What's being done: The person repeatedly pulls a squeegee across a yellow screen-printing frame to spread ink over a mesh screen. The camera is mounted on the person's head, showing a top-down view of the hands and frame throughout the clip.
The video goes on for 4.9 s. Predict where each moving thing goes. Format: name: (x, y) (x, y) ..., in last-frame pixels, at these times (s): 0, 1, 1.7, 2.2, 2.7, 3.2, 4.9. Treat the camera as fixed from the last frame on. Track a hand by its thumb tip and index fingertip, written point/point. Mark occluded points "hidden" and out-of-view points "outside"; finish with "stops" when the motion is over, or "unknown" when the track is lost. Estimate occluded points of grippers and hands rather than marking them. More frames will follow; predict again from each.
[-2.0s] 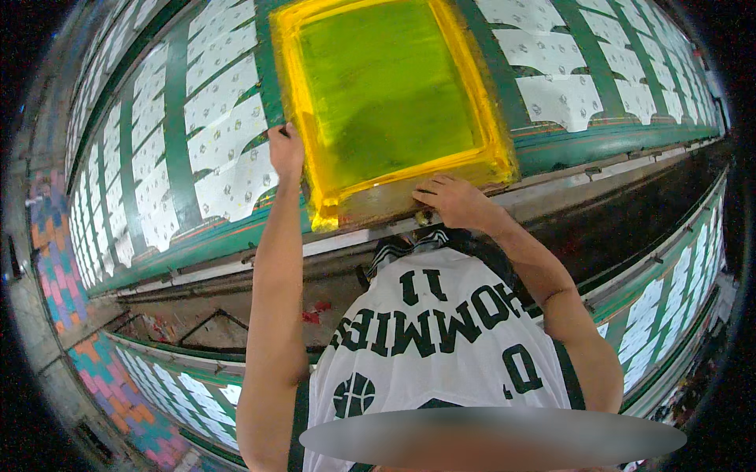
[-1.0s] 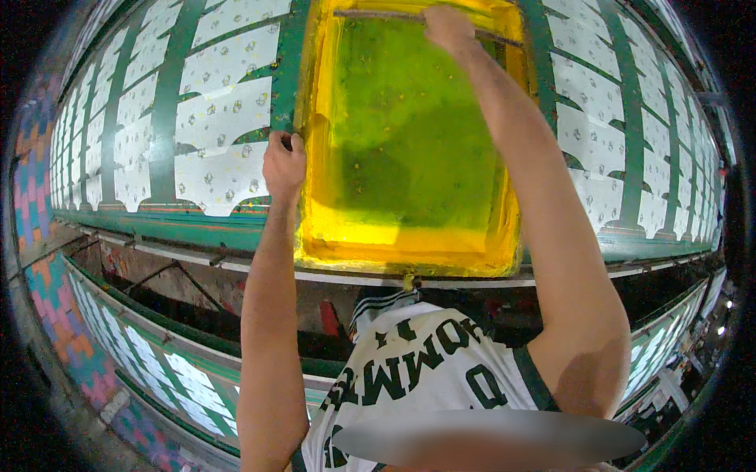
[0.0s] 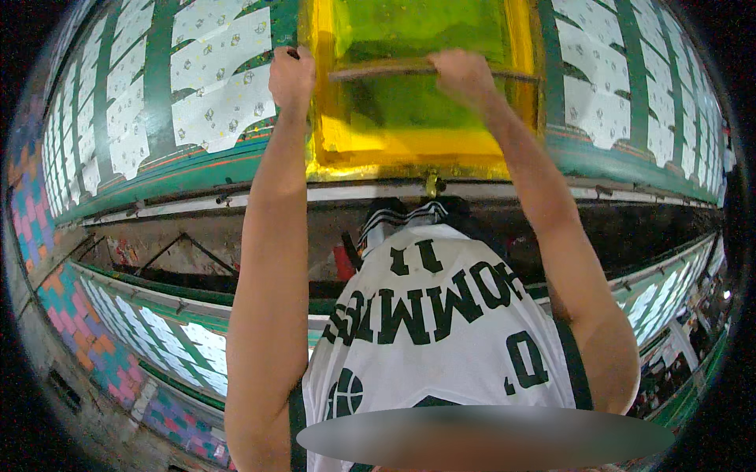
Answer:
yellow screen-printing frame: (419, 53) (418, 56) (439, 36) (560, 57) (594, 80) (569, 71) (586, 78)
long wooden squeegee: (435, 68) (430, 161) (436, 165) (558, 165) (594, 175) (592, 171) (577, 13)
left hand: (302, 50)/(291, 54) (292, 49)/(281, 53) (278, 53)/(266, 58) (427, 20)/(413, 22) (514, 54)/(501, 48) (512, 51)/(493, 49) (526, 61)/(518, 59)
right hand: (447, 77)/(435, 64) (467, 161)/(468, 130) (531, 129)/(543, 108) (613, 140)/(620, 125) (627, 152)/(632, 138) (615, 170)/(622, 148) (589, 23)/(584, 13)

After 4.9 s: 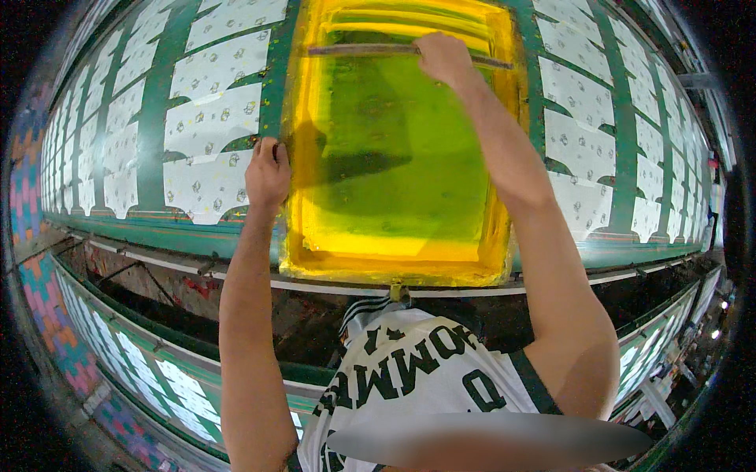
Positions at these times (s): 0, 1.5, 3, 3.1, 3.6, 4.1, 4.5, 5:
yellow screen-printing frame: (404, 139) (394, 155) (393, 133) (394, 130) (398, 142) (401, 157) stops
long wooden squeegee: (413, 51) (445, 179) (410, 19) (408, 12) (394, 56) (399, 223) (405, 236) (395, 258)
left hand: (282, 146)/(276, 146) (285, 138)/(280, 135) (278, 145)/(271, 150) (278, 146)/(272, 150) (278, 141)/(271, 148) (282, 133)/(275, 138) (289, 128)/(277, 127) (281, 133)/(272, 136)
right hand: (426, 58)/(421, 47) (444, 192)/(448, 190) (424, 30)/(421, 19) (419, 21)/(418, 11) (407, 58)/(405, 51) (416, 227)/(405, 214) (420, 249)/(417, 237) (416, 273)/(409, 256)

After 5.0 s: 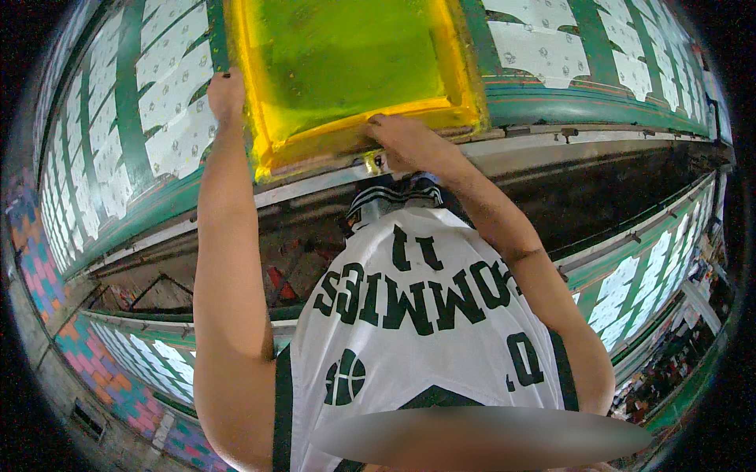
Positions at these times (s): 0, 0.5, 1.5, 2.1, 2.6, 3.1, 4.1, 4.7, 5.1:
yellow screen-printing frame: (352, 53) (349, 27) (520, 14) (535, 23) (522, 45) (531, 23) (522, 21) (527, 38) (527, 41)
long wooden squeegee: (364, 137) (372, 147) (538, 113) (547, 118) (557, 115) (548, 81) outside (533, 33) (553, 99)
left hand: (233, 69)/(228, 78) (230, 72)/(223, 85) (407, 8)/(389, 13) (427, 16)/(409, 19) (442, 13)/(422, 16) (450, 13)/(432, 15) (444, 18)/(433, 26) (445, 10)/(428, 20) (444, 10)/(425, 13)
right hand: (389, 144)/(376, 129) (458, 80)/(472, 63) (592, 80)/(596, 64) (597, 84)/(600, 70) (570, 136)/(562, 113) (556, 90)/(547, 69) outside (541, 37)/(529, 30) (564, 106)/(551, 90)

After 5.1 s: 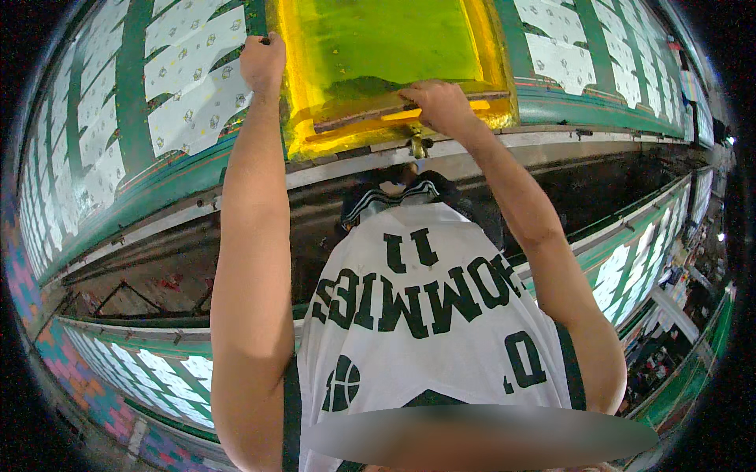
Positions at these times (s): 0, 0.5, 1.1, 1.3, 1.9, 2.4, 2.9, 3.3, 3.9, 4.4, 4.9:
yellow screen-printing frame: (387, 41) (382, 37) (395, 15) (395, 12) (527, 16) (557, 34) (534, 34) (550, 35) (547, 37) (546, 40) (544, 45)
long wooden squeegee: (410, 105) (409, 125) (422, 123) (425, 120) (554, 101) (581, 117) (578, 114) (570, 113) (548, 3) outside outside
left hand: (275, 35)/(263, 42) (265, 39)/(253, 46) (252, 48)/(242, 57) (246, 50)/(238, 59) outside (477, 18)/(466, 16) (480, 17)/(464, 16) (491, 16)/(475, 17) (491, 13)/(473, 23) (491, 16)/(480, 28) (488, 14)/(474, 25)
right hand: (426, 111)/(406, 95) (423, 143)/(407, 120) (489, 75)/(499, 60) (499, 72)/(506, 57) (584, 79)/(587, 66) (599, 92)/(603, 80) (592, 120)/(590, 101) (583, 129)/(578, 111) (546, 11)/(542, 3) outside outside

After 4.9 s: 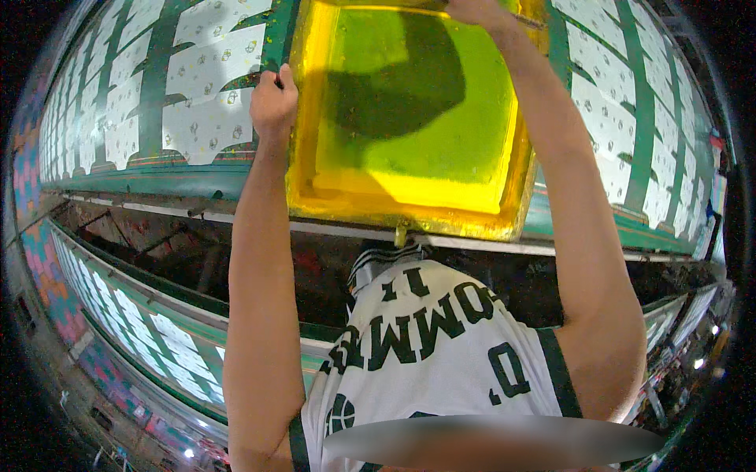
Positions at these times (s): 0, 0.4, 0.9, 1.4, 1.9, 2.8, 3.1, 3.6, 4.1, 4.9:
yellow screen-printing frame: (416, 94) (419, 99) (420, 104) (428, 94) (431, 74) (598, 138) (604, 145) (574, 133) (590, 147) (586, 135)
long wooden squeegee: (449, 7) (420, 164) (416, 190) (410, 211) (418, 213) (585, 235) (592, 240) (591, 238) (587, 228) (596, 41)
left hand: (288, 69)/(280, 83) (287, 63)/(281, 73) (289, 62)/(280, 70) (285, 67)/(272, 72) (273, 74)/(262, 81) (514, 89)/(493, 85) (523, 102)/(504, 97) (521, 100)/(502, 94) (536, 102)/(516, 100) (533, 104)/(513, 109)
right hand: (449, 7)/(456, 7) (440, 172)/(432, 157) (432, 204)/(426, 188) (489, 198)/(505, 176) (512, 187)/(527, 167) (624, 211)/(632, 198) (623, 214)/(631, 200) (613, 239)/(620, 220) (589, 235)/(591, 221) (597, 43)/(593, 38)

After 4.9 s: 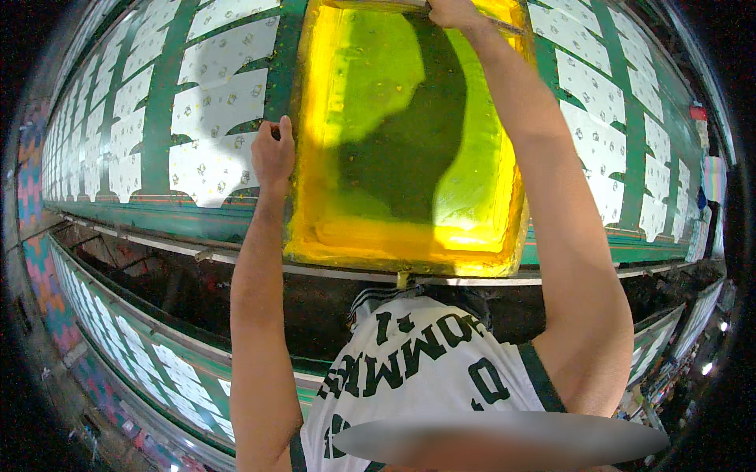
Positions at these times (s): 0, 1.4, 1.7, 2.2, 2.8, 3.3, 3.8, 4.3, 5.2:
yellow screen-printing frame: (408, 127) (413, 143) (414, 142) (425, 140) (431, 120) (561, 149) (595, 170) (569, 156) (587, 170)
long wooden squeegee: (431, 11) (416, 235) (412, 247) (405, 249) (401, 254) (533, 254) (575, 257) (594, 264) (598, 121)
left hand: (287, 118)/(281, 130) (291, 110)/(287, 115) (289, 104)/(281, 113) (277, 105)/(268, 121) (269, 114)/(264, 131) (430, 105)/(420, 106) (510, 140)/(498, 136) (515, 139)/(498, 137) (527, 138)/(510, 145)
right hand: (431, 12)/(432, 9) (431, 242)/(419, 221) (425, 252)/(415, 235) (503, 222)/(525, 197) (512, 228)/(529, 209) (600, 228)/(607, 219) (618, 233)/(624, 221) (601, 270)/(603, 251) (598, 131)/(596, 116)

